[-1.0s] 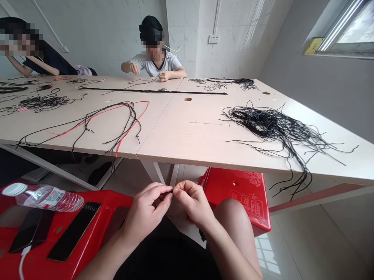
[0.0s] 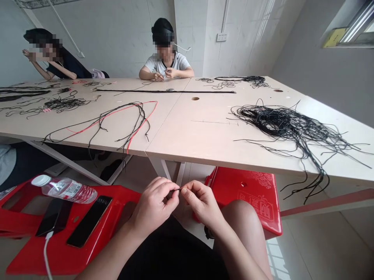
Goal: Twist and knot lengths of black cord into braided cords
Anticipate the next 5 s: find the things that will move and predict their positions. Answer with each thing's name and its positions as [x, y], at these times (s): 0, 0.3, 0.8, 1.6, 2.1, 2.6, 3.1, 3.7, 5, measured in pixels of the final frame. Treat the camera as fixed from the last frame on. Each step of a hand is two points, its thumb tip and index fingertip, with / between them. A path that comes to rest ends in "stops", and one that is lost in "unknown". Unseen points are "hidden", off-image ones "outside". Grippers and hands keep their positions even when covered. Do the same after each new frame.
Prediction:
thin black cord: [180, 189] [187, 189] [186, 190] [182, 192] [178, 194] [176, 196] [177, 195] [175, 197] hidden
left hand: [175, 189]/[180, 190] [182, 191]/[185, 192] [181, 190]/[183, 191] [177, 192]/[179, 198] [175, 194]/[176, 200] [174, 197]/[174, 202] [175, 195]/[177, 202] [171, 198]/[171, 206] [155, 197]/[156, 204]
right hand: [182, 187]/[184, 198] [190, 185]/[191, 194] [189, 191]/[191, 195] [183, 193]/[185, 198] [181, 195]/[178, 198] [181, 196]/[177, 197] [181, 196]/[177, 200] [180, 199]/[175, 201] [179, 188]/[176, 179]

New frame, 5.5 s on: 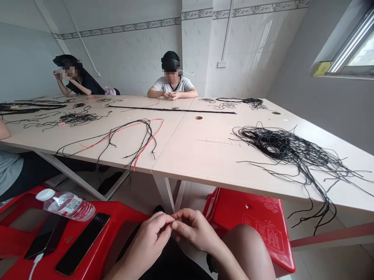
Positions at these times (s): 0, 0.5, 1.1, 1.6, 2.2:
left hand: [170, 223]/[175, 230] [170, 222]/[176, 218] [170, 220]/[170, 230] stops
right hand: [171, 225]/[169, 224] [174, 222]/[174, 227] [176, 221]/[173, 224] [177, 222]/[175, 227] [180, 225]/[175, 229]

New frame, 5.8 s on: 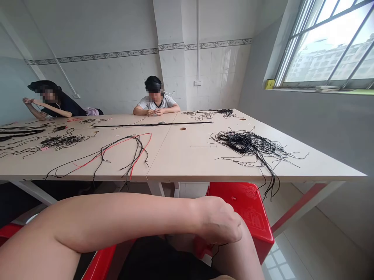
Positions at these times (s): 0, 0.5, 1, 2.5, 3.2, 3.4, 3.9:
thin black cord: [217, 249] [215, 249] [182, 182] [172, 193] [172, 193] [173, 194] [173, 196]
left hand: [221, 233]/[223, 236] [222, 232]/[222, 235] [177, 180]/[176, 184] [167, 193]/[170, 198] [169, 193]/[169, 200] [170, 193]/[172, 199] [171, 196]/[172, 200]

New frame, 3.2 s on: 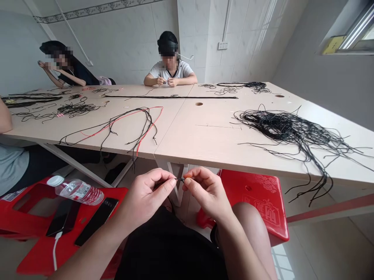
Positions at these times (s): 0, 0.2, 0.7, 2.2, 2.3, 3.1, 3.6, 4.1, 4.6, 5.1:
thin black cord: [179, 179] [180, 181] [181, 183] [183, 183] [181, 184] [181, 182] [181, 184] [174, 190] [174, 189] [178, 197]
left hand: [176, 180]/[176, 185] [177, 180]/[179, 185] [178, 183]/[180, 187] [176, 183]/[176, 190] [175, 183]/[175, 190] [176, 183]/[178, 175] [178, 186]/[183, 184] [171, 190]/[175, 193] [169, 190]/[171, 197] [175, 197]/[172, 209]
right hand: [185, 179]/[186, 179] [184, 183]/[186, 187] [184, 179]/[188, 189] [190, 178]/[186, 175] [187, 182]/[182, 178] [185, 182]/[185, 188] [183, 183]/[185, 192] [178, 191]/[180, 200] [181, 192]/[180, 199] [185, 199]/[189, 209]

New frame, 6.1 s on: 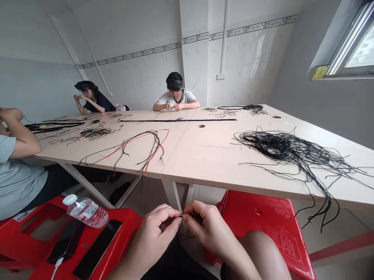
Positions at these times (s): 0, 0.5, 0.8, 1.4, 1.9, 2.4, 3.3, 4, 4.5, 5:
thin black cord: [182, 215] [187, 197] [183, 193] [187, 192] [207, 159] [213, 145] [212, 144] [214, 145] stops
left hand: [179, 219]/[183, 222] [165, 202]/[165, 199] [151, 196]/[149, 190] [152, 192]/[149, 185] [181, 162]/[179, 165] [194, 145]/[194, 147] [192, 144]/[192, 146] [194, 144]/[194, 145] stops
right hand: [187, 218]/[184, 223] [210, 194]/[212, 201] [217, 190]/[220, 197] [225, 190]/[227, 196] [238, 158]/[241, 163] [239, 149]/[239, 151] [239, 147]/[239, 149] [241, 147]/[240, 148] [243, 146]/[241, 148] [243, 144]/[241, 146]

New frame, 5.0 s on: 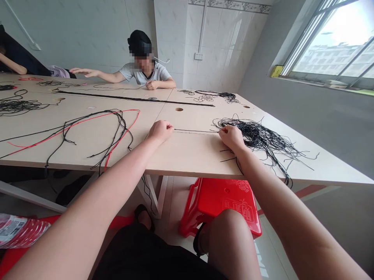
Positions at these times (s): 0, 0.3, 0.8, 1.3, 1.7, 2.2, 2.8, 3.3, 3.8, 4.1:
thin black cord: [195, 131] [196, 131] [196, 133] [195, 131] [194, 131] [193, 132] [189, 127] [187, 204] [205, 233] [211, 255]
left hand: [172, 130]/[173, 132] [173, 130]/[173, 131] [173, 132]/[173, 133] [169, 132]/[171, 128] [168, 130]/[170, 126] [167, 130]/[169, 125] [168, 127]/[172, 120] [177, 205]/[179, 202] [181, 243]/[174, 247] [200, 255]/[194, 261]
right hand: [222, 133]/[219, 134] [223, 132]/[220, 134] [222, 134]/[220, 136] [226, 132]/[221, 134] [225, 134]/[221, 134] [225, 134]/[221, 134] [218, 132]/[214, 127] [206, 206]/[197, 201] [254, 227]/[245, 220] [254, 241]/[245, 222]

